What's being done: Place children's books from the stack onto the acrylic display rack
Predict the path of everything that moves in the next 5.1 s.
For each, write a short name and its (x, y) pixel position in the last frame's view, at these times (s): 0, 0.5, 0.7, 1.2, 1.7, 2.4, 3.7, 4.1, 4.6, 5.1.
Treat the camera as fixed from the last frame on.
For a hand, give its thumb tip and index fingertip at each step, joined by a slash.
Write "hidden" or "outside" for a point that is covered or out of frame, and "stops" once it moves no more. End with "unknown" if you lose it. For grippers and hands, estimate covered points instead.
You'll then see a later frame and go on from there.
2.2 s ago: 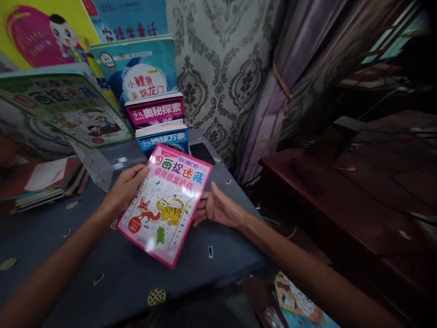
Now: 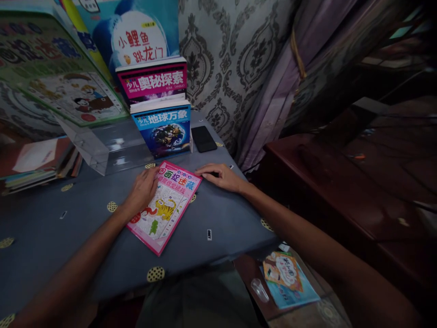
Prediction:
pink picture book with tiger and fox cover: (165, 207) (166, 205) (166, 203) (164, 202) (161, 203) (162, 207) (159, 201) (158, 201) (157, 201) (152, 204)
left hand: (157, 178)/(162, 170) (177, 184)/(185, 179) (178, 184)/(186, 179) (176, 183)/(183, 179) (160, 167)/(170, 169) (193, 198)/(189, 178) (189, 191)/(190, 188) (190, 193)/(188, 188) (191, 193)/(188, 188) (171, 181)/(169, 180)
right hand: (202, 175)/(193, 175) (203, 194)/(192, 190) (196, 216)/(184, 211) (164, 276)/(152, 272) (126, 253)/(119, 237) (205, 177)/(198, 186) (205, 167)/(197, 169) (208, 166)/(200, 166) (201, 176)/(196, 178) (195, 188)/(193, 185)

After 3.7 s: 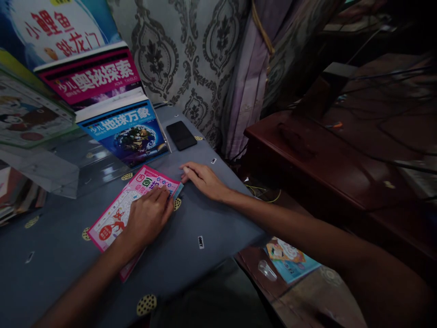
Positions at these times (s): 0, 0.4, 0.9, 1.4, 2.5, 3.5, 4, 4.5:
pink picture book with tiger and fox cover: (137, 218) (135, 218) (135, 218) (130, 222) (138, 216) (135, 208) stops
left hand: (170, 198)/(172, 193) (172, 200)/(171, 194) (173, 200)/(170, 194) (149, 191)/(149, 189) (153, 220)/(150, 201) (158, 246)/(161, 228) (154, 245)/(163, 231) (150, 244)/(163, 230)
right hand: (182, 168)/(176, 171) (185, 167)/(178, 167) (180, 179)/(176, 181) (176, 194)/(175, 190) (159, 177)/(154, 172) (162, 201)/(154, 200) (166, 217)/(154, 210) (166, 219)/(153, 212)

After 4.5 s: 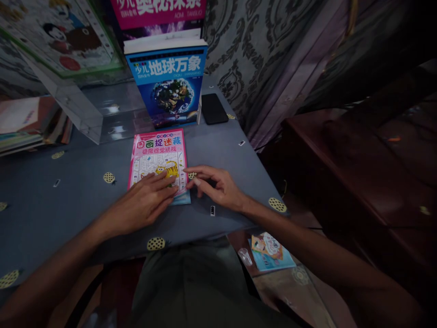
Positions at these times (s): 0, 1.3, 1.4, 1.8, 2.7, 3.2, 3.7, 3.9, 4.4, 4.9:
pink picture book with tiger and fox cover: (159, 165) (154, 170) (156, 169) (159, 171) (156, 171) (154, 170) (159, 174) (160, 176) (143, 175) (111, 143)
right hand: (193, 180)/(179, 171) (190, 208)/(187, 209) (188, 203)/(186, 207) (166, 182)/(164, 163) (167, 200)/(171, 168) (172, 199)/(173, 168) (178, 142)/(180, 136) (173, 138)/(174, 141) (154, 141)/(156, 143) (92, 97)/(112, 108)

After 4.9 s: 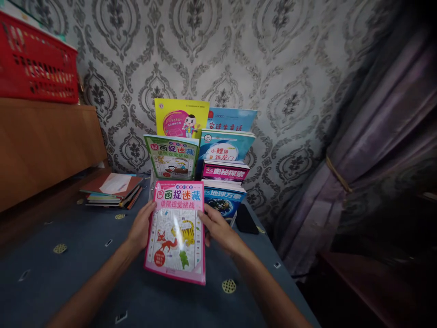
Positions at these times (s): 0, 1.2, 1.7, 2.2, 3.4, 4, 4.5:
pink picture book with tiger and fox cover: (177, 230) (171, 153) (172, 138) (171, 149) (173, 156) stops
left hand: (158, 203)/(158, 200) (152, 139)/(152, 141) (152, 130)/(153, 129) (154, 139)/(155, 138) (152, 149)/(151, 145) (153, 150)/(156, 150) (153, 150)/(156, 151)
right hand: (192, 211)/(188, 210) (188, 149)/(187, 150) (192, 137)/(189, 134) unknown

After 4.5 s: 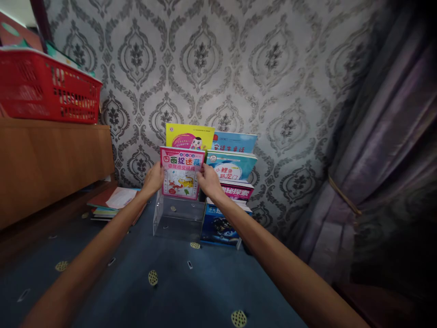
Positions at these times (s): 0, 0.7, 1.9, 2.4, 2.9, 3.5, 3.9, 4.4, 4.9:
reddish-brown book with pale text panel: (119, 198) (119, 198) (119, 198) (119, 198) (119, 198) (122, 203) (120, 216) (112, 255) (148, 285)
left hand: (161, 168)/(164, 168) (162, 165)/(163, 164) (165, 172)/(176, 167) (164, 177)/(175, 173) (136, 202)/(132, 196) (127, 216)/(124, 208) (108, 235)/(116, 226) (97, 280)/(104, 277) (135, 306)/(139, 287)
right hand: (198, 172)/(195, 169) (189, 179)/(185, 170) (187, 184)/(183, 176) (187, 190)/(183, 179) (180, 242)/(171, 236) (184, 285)/(174, 284) (186, 287)/(174, 287) (185, 287)/(174, 287) (189, 278)/(180, 273)

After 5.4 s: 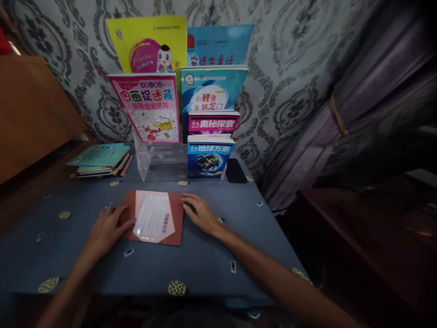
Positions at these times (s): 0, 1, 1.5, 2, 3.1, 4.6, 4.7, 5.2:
reddish-brown book with pale text panel: (152, 217) (214, 214) (212, 212) (211, 213) (210, 222) (197, 220) stops
left hand: (131, 218)/(127, 207) (184, 201)/(185, 200) (183, 201)/(185, 198) (183, 201)/(185, 197) (186, 217)/(196, 209) (181, 209)/(182, 210) stops
right hand: (184, 205)/(177, 201) (189, 214)/(182, 203) (215, 209)/(212, 196) (223, 207)/(218, 196) (231, 228)/(234, 217) (195, 200)/(187, 191) (202, 201)/(194, 191) (218, 201)/(208, 192)

